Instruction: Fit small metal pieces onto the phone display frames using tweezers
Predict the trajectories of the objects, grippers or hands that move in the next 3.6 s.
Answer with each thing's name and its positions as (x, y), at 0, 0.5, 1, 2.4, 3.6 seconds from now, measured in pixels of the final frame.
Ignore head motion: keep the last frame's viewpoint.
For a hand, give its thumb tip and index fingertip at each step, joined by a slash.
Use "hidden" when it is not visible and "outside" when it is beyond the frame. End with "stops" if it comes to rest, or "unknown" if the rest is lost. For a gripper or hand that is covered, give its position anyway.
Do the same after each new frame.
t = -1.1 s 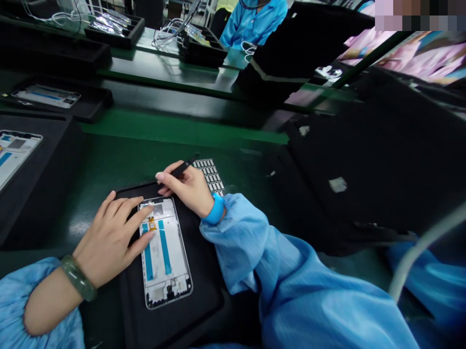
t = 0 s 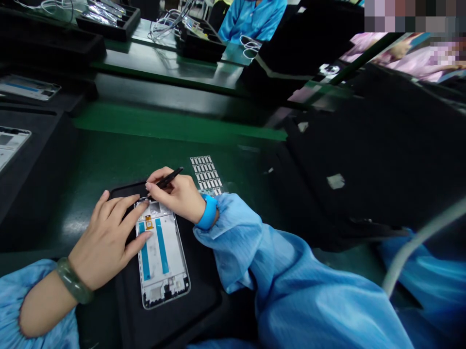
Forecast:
black tweezers: (165, 181) (153, 194) (170, 178) (162, 183) (161, 182)
right hand: (149, 185)/(148, 184) (142, 193)/(139, 190) (151, 184)/(149, 183) (144, 187)/(146, 187) (143, 186)/(146, 188)

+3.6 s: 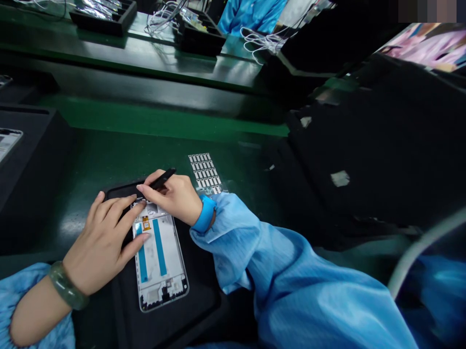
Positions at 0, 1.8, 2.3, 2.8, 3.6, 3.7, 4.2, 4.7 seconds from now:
black tweezers: (158, 182) (198, 102) (235, 166) (235, 192) (243, 204) (247, 202) (305, 192) (256, 179)
black tray with phone display frame: (13, 165) hidden hidden hidden (164, 242) stops
clear sheet of small metal pieces: (205, 173) (205, 173) (205, 173) (205, 173) (216, 198) (217, 200) (222, 188) (203, 170)
right hand: (139, 187)/(143, 188) (191, 106)/(195, 115) (223, 162)/(226, 163) (229, 195)/(221, 182) (227, 208)/(227, 206) (228, 209)/(227, 206) (300, 183)/(268, 186) (245, 174)/(242, 178)

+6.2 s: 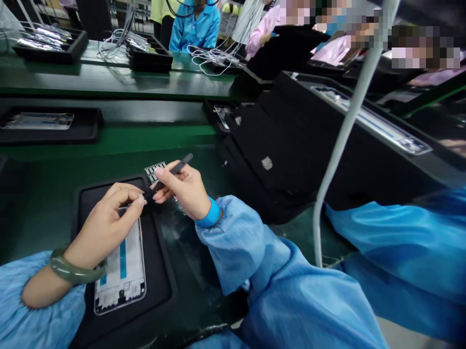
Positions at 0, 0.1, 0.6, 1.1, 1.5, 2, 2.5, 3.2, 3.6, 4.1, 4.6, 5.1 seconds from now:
black tweezers: (169, 176) (158, 177) (134, 181) (133, 187) (131, 190) (129, 191) (128, 191) (119, 209) (130, 193) (129, 183) (123, 192) (121, 191)
small metal piece: (144, 201) (133, 200) (107, 202) (107, 209) (105, 213) (105, 212) (104, 213) hidden hidden hidden hidden hidden
left hand: (144, 200)/(144, 204) (136, 205)/(135, 208) (108, 249)/(105, 221) (112, 259)/(109, 232) (114, 260)/(110, 233) (112, 255)/(110, 223) (112, 253)/(107, 223) (113, 252)/(111, 222) (113, 250)/(110, 222) (112, 250)/(113, 219) stops
right hand: (155, 171)/(161, 177) (141, 177)/(150, 179) (113, 186)/(126, 185) (110, 193)/(124, 193) (107, 201)/(119, 199) (107, 203)/(118, 200) (106, 200)/(119, 198) (101, 214)/(110, 211) (103, 204)/(114, 200) (107, 190)/(117, 189) (108, 201)/(112, 194) (108, 200)/(109, 195)

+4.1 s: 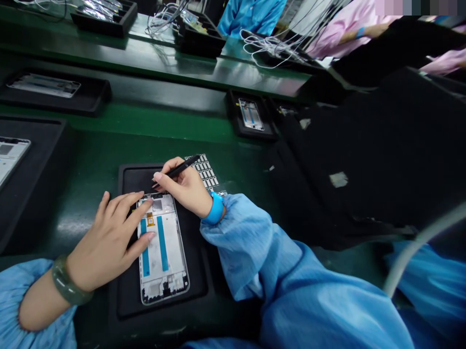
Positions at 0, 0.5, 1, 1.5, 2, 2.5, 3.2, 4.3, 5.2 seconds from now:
black tweezers: (177, 171) (169, 179) (167, 178) (162, 179) (170, 177) (166, 178) (155, 177) (157, 177) (173, 167)
right hand: (156, 174)/(163, 175) (154, 185)/(157, 179) (154, 184)/(155, 179) (151, 186)/(150, 182) (155, 182)/(158, 179) (150, 185)/(153, 183) (145, 184)/(147, 182) (147, 184)/(147, 182) (171, 171)/(170, 161)

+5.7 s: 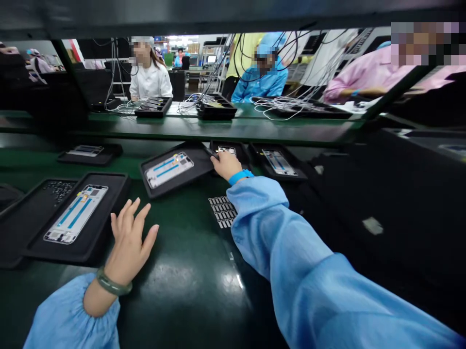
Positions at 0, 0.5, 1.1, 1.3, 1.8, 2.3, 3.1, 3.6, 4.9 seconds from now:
black tweezers: (214, 154) (214, 163) (215, 174) (215, 177) (212, 257) (258, 221) (250, 220) (250, 220) (260, 222)
black tray with phone display frame: (176, 168) (155, 159) stops
black tray with phone display frame: (229, 153) (223, 156) (221, 157) (215, 159) (200, 213) (194, 307) (202, 301) stops
clear sheet of small metal pieces: (223, 211) (223, 211) (223, 211) (223, 211) (223, 211) (223, 211) (223, 211) (223, 211) (229, 219)
left hand: (152, 226)/(150, 204) (161, 239)/(166, 223) (163, 239)/(169, 227) (163, 240)/(169, 228) (157, 231)/(161, 216) (163, 232)/(162, 215) (242, 270)/(240, 250) (243, 269)/(240, 248) (235, 239)/(234, 241)
right hand: (212, 157)/(215, 159) (227, 170)/(227, 165) (228, 178)/(225, 174) (220, 178)/(216, 173) (221, 250)/(210, 247) (250, 211)/(238, 227) (235, 219)/(240, 222) (234, 217)/(239, 222) (245, 218)/(247, 222)

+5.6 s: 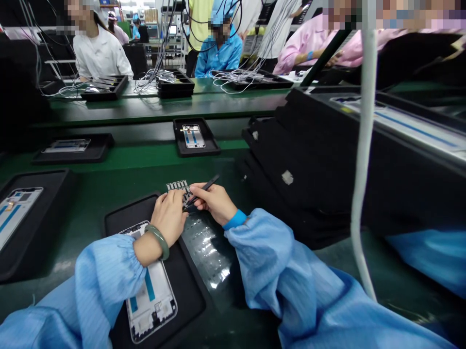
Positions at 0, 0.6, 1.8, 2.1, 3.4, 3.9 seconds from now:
black tweezers: (202, 191) (191, 175) (159, 182) (159, 181) (142, 211) (141, 210)
small metal piece: hidden (161, 190) (139, 202) (139, 201) (123, 230) (123, 230)
left hand: (185, 212)/(188, 194) (162, 193)/(164, 200) (139, 200)/(142, 203) (140, 200)/(141, 208) (122, 256)/(127, 242) (122, 252)/(132, 236)
right hand: (191, 188)/(190, 187) (174, 173)/(173, 167) (137, 189)/(136, 180) (138, 187)/(140, 182) (125, 222)/(135, 216) (126, 222)/(134, 219)

